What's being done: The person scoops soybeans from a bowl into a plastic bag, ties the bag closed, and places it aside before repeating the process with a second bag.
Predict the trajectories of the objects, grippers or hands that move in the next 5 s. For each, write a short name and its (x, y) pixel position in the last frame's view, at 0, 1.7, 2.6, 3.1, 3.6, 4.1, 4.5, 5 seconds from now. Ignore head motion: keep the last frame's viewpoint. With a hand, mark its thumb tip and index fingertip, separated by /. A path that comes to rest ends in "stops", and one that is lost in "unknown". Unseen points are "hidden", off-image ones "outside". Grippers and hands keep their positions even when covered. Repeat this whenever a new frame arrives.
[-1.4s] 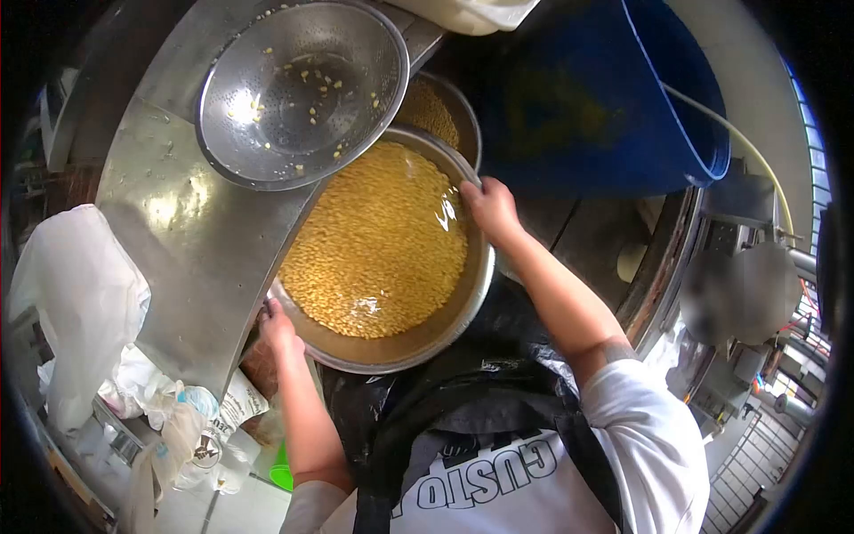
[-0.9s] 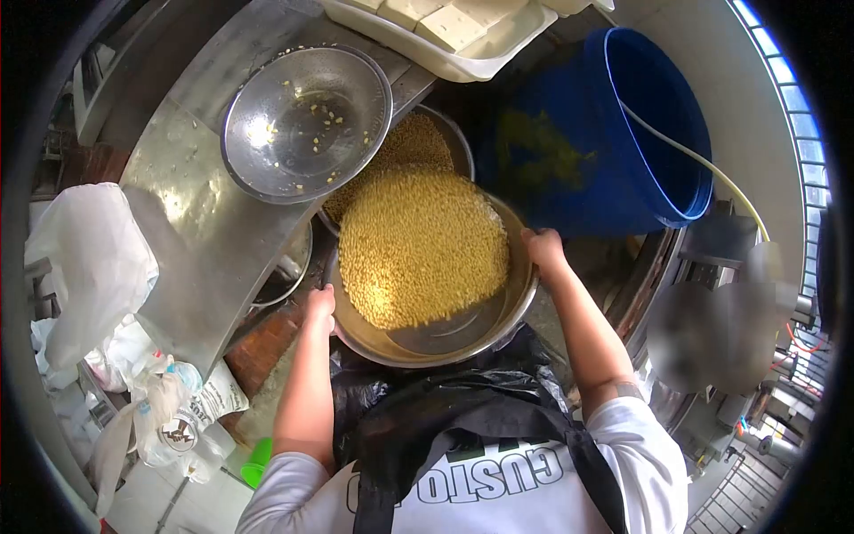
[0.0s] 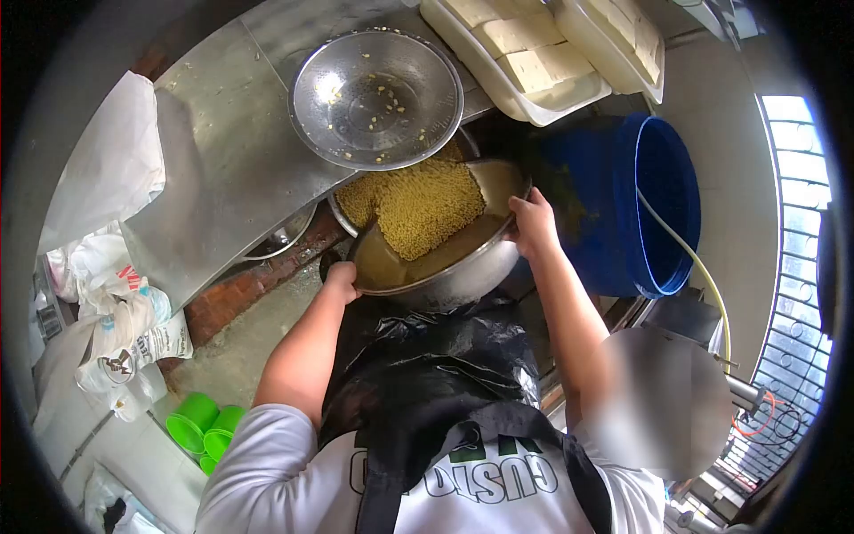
large steel basin: (440, 240) (444, 267) (262, 241) stops
white plastic bag: hidden hidden (545, 495) (567, 469) (582, 449) outside outside outside
left hand: (358, 262)/(363, 258) (344, 269)/(349, 270) (242, 272)/(244, 279) (396, 389)/(392, 387) (468, 437)/(461, 433) (512, 490)/(522, 476) outside/(493, 526) (363, 501)/(372, 483)
right hand: (510, 196)/(511, 187) (537, 247)/(533, 244) (469, 432)/(470, 418) (514, 457)/(518, 445) (584, 432)/(590, 429) (537, 517)/(539, 504) (492, 515)/(493, 499) (456, 498)/(447, 479)

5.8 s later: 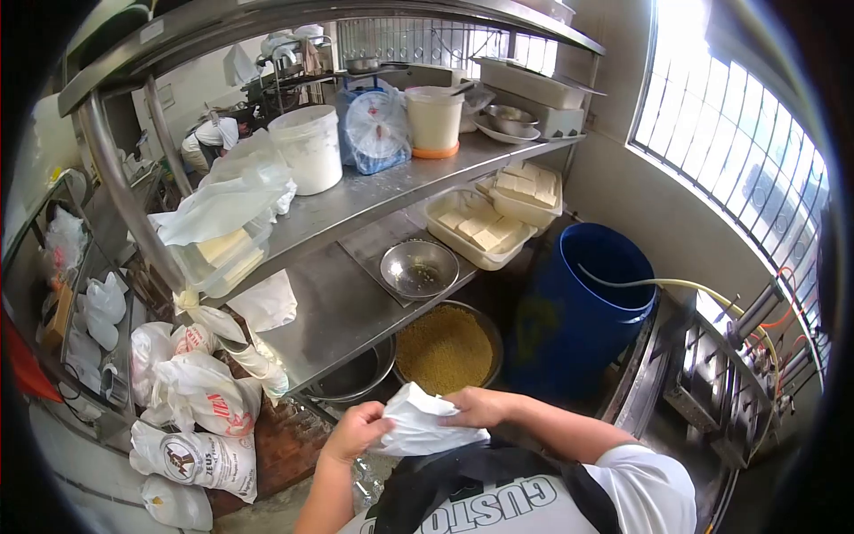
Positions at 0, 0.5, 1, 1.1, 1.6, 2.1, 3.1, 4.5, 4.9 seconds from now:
small steel colander bowl: (419, 268) (419, 268) (419, 268) (419, 268) (419, 268) (419, 268) (419, 268) (486, 323) (475, 343)
white plastic bag: (427, 423) (446, 423) (442, 380) (449, 380) (405, 396) (401, 382) (400, 337) (382, 276) (366, 280)
left hand: (395, 421)/(390, 423) (388, 422)/(381, 418) (393, 399)/(389, 405) (413, 403)/(414, 400) (326, 381)/(344, 377) (419, 414)/(414, 406) (337, 362)/(331, 364) (396, 313)/(382, 296) (382, 316)/(370, 301)
right hand: (440, 422)/(435, 414) (459, 425)/(456, 417) (468, 398)/(472, 382) (458, 415)/(461, 407) (476, 398)/(480, 398) (448, 377)/(441, 372) (439, 302)/(437, 312) (499, 340)/(507, 327) (482, 317)/(484, 308)

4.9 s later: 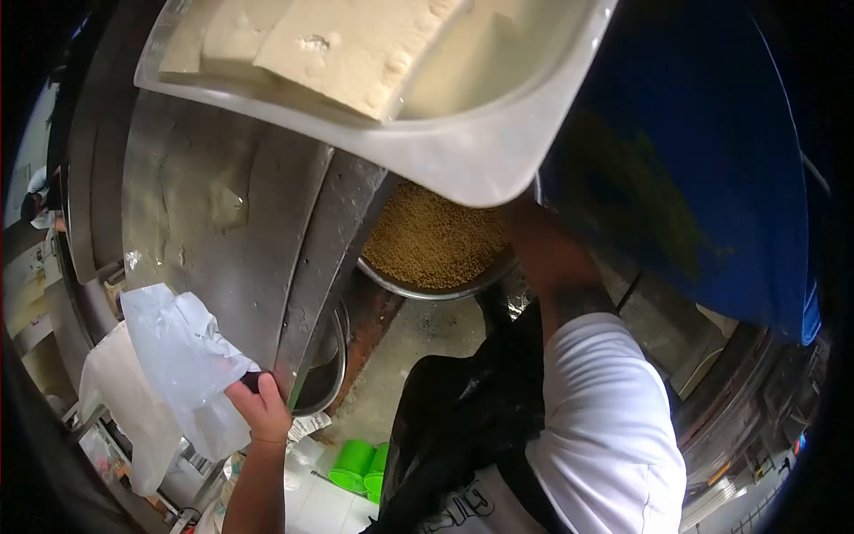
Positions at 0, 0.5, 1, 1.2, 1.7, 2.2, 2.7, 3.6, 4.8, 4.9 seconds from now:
small steel colander bowl: (481, 204) (470, 228) (444, 212) (438, 210) (469, 382) (455, 468) (425, 488) (343, 496) (175, 439) (170, 452)
white plastic bag: (187, 363) (185, 360) (189, 366) (190, 370) (209, 389) (200, 370) (227, 359) (210, 409) (219, 428) (216, 429)
left hand: (262, 374)/(227, 355) (265, 376)/(228, 355) (264, 374)/(230, 353) (263, 372)/(226, 353) (252, 403)/(236, 388) (209, 414)/(195, 388) (219, 398)/(220, 383) (180, 446)/(180, 434) (186, 464)/(192, 452) (177, 463)/(181, 451)
right hand: (482, 149)/(479, 123) (501, 178)/(506, 175) (476, 218)/(475, 218) (476, 226)/(475, 226) (538, 403)/(529, 369) (539, 476)/(533, 437) (521, 490)/(515, 454) (462, 505)/(437, 464) (143, 428)/(128, 403) (133, 442)/(118, 418)

